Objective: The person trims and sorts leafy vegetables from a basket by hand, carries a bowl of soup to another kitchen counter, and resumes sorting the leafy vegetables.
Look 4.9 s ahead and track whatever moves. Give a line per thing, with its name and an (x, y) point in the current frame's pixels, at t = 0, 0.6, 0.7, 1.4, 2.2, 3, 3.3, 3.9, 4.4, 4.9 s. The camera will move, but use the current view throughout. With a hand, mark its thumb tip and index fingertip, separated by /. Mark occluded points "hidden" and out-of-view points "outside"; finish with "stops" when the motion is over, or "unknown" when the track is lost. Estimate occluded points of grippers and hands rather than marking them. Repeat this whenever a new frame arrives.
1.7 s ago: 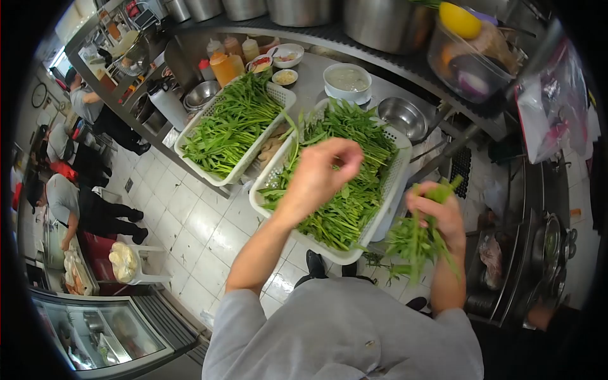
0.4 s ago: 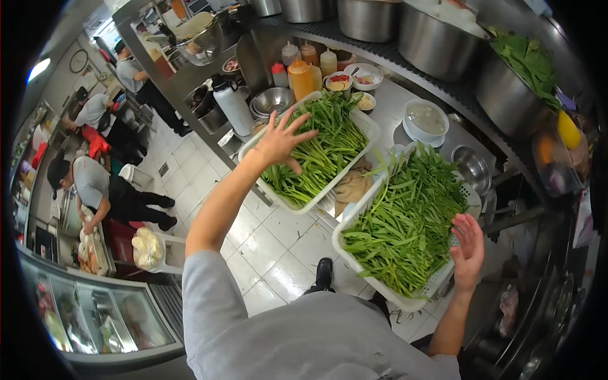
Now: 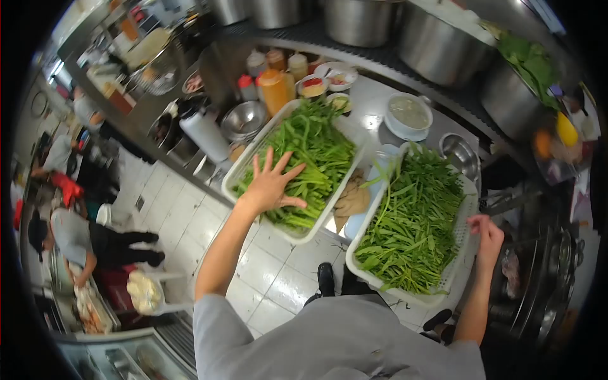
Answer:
white bowl of soup: (409, 116) (409, 116) (409, 116) hidden hidden (287, 158) (181, 231) (137, 244) (120, 230) (102, 213)
left hand: (305, 207)/(302, 163) (379, 127)/(375, 126) (383, 115)/(382, 117) (378, 113)/(377, 117) (372, 95)/(379, 102) (231, 135)/(266, 143) (144, 226)/(181, 227) (125, 264)/(142, 254) (114, 252)/(127, 243) (99, 231)/(109, 228)
right hand: (477, 219)/(472, 217) (437, 120)/(437, 121) (434, 118)/(435, 120) (424, 130)/(424, 134) (450, 110)/(445, 115) (353, 139)/(339, 153) (233, 198)/(233, 204) (153, 216)/(158, 223) (128, 205)/(134, 211) (108, 193)/(112, 199)

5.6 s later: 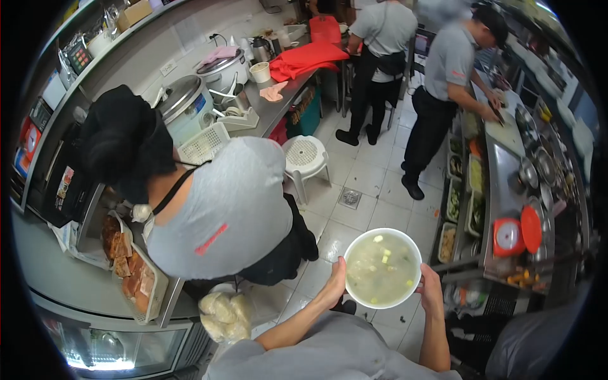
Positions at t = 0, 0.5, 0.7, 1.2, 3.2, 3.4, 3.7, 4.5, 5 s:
white bowl of soup: (382, 268) (382, 159) (367, 133) (324, 98) (277, 78) (277, 78) hidden hidden hidden
left hand: (338, 257)/(355, 258) (348, 155)/(357, 166) (335, 137)/(343, 147) (299, 106)/(307, 114) (307, 138)/(309, 141) (366, 217)/(372, 221) (450, 261)/(447, 255) (384, 343)/(385, 340) (369, 348)/(375, 339)
right hand: (424, 264)/(412, 265) (412, 153)/(405, 160) (393, 123)/(387, 131) (341, 85)/(339, 95) (283, 90)/(279, 92) (297, 136)/(295, 143) (308, 184)/(311, 184) (309, 353)/(308, 350) (282, 333)/(285, 327)

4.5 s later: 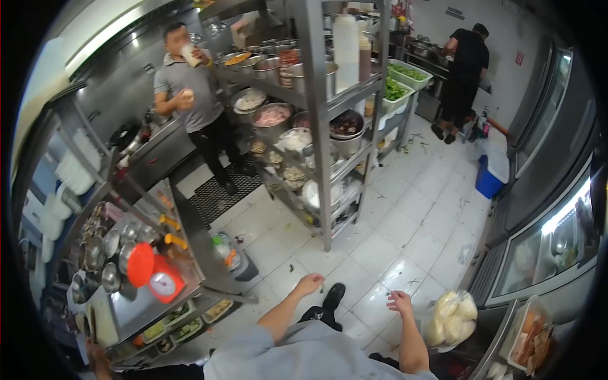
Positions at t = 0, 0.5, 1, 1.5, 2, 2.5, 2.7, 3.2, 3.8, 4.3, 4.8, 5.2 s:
left hand: (323, 280)/(320, 280) (336, 276)/(327, 281) (400, 220)/(394, 223) (440, 104)/(438, 101) (420, 67)/(418, 68) (409, 66)/(405, 66) (406, 57)/(402, 57) (405, 53)/(402, 52) (412, 69)/(409, 68) stops
right hand: (392, 293)/(391, 294) (408, 312)/(403, 317) (438, 258)/(434, 266) (463, 175)/(462, 178) (464, 191)/(463, 194) (473, 146)/(472, 149) (455, 96)/(454, 95) (408, 54)/(402, 54) (409, 72)/(406, 68) (410, 67)/(408, 68) (407, 62)/(403, 62) (406, 55)/(402, 55)

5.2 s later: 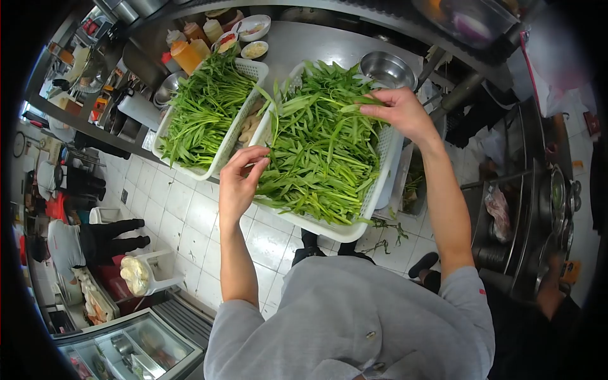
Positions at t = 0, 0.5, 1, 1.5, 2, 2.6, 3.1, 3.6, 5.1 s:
leafy green stalk: (342, 104) (356, 127) (330, 116) hidden hidden hidden hidden hidden hidden
leafy green stalk: hidden hidden hidden hidden hidden hidden (359, 144) (343, 92) hidden
left hand: (266, 160)/(268, 150) (331, 131)/(337, 117) (303, 128)/(300, 117) (281, 163)/(284, 152) (311, 178)/(313, 154) (295, 165)/(299, 147) (337, 150)/(345, 137) (321, 119)/(320, 108) (343, 147)/(342, 125)
right hand: (361, 111)/(358, 102) (384, 127)/(378, 122) (438, 155)/(445, 142) (354, 161)/(346, 156) (352, 163)/(341, 140) (371, 135)/(374, 129) (381, 146)/(382, 139) (400, 116)/(399, 106) (348, 136)/(349, 125)

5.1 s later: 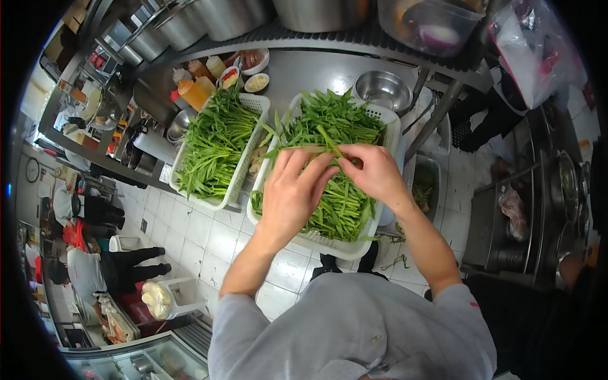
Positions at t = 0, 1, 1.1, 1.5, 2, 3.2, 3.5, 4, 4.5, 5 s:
small bunch of green stem trimmings: (334, 148) (410, 168) (436, 168) (438, 176) (380, 148) (373, 192) (406, 198) (368, 135) (349, 135) (357, 154)
leafy green stalk: hidden hidden hidden hidden hidden hidden hidden (325, 127) (318, 137) (319, 143)
left hand: (333, 174)/(329, 154) (332, 176)/(333, 163) (326, 154)/(326, 147) (313, 136)/(313, 132) (292, 123)/(291, 122) (303, 187)/(308, 176) (271, 147)/(282, 139) (307, 138)/(317, 136) (305, 161)/(320, 159) (301, 139)/(303, 133)
right hand: (341, 162)/(342, 151) (406, 178)/(412, 166) (423, 168)/(429, 157) (438, 145)/(435, 136) (355, 140)/(353, 134) (334, 204)/(331, 198) (405, 161)/(393, 152) (340, 130)/(339, 120) (321, 131)/(323, 129) (329, 159)/(330, 159)

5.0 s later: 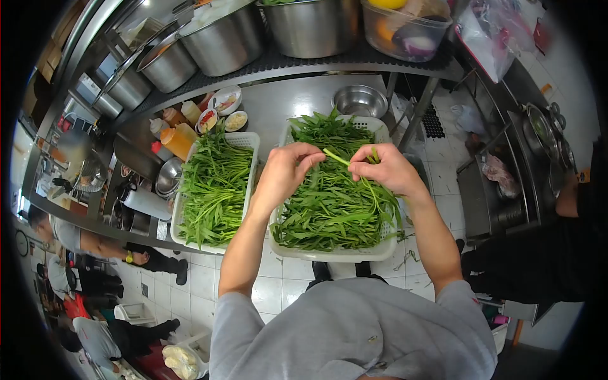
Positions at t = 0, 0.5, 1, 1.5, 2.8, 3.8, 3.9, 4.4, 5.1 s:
small bunch of green stem trimmings: (374, 160) (376, 185) (359, 221) (430, 155) (420, 196) (381, 124) (364, 121) (354, 170) (438, 196)
leafy green stalk: (337, 159) (355, 182) (336, 214) (408, 173) hidden hidden hidden hidden hidden
long leafy green stalk: hidden hidden hidden hidden hidden (294, 129) (295, 127) (272, 134) (420, 186)
left hand: (319, 159)/(318, 154) (344, 188)/(351, 179) (343, 212)/(341, 209) (399, 190)/(392, 167) (362, 145)/(362, 139) (283, 106)/(285, 101) (278, 106)/(280, 100) (209, 111)/(218, 101) (414, 192)/(425, 177)
right hand: (351, 170)/(351, 171) (361, 188)/(358, 183) (354, 216)/(358, 216) (415, 151)/(407, 146) (440, 171)/(417, 176) (354, 128)/(352, 122) (338, 127)/(336, 118) (350, 169)/(350, 159) (429, 191)/(430, 183)

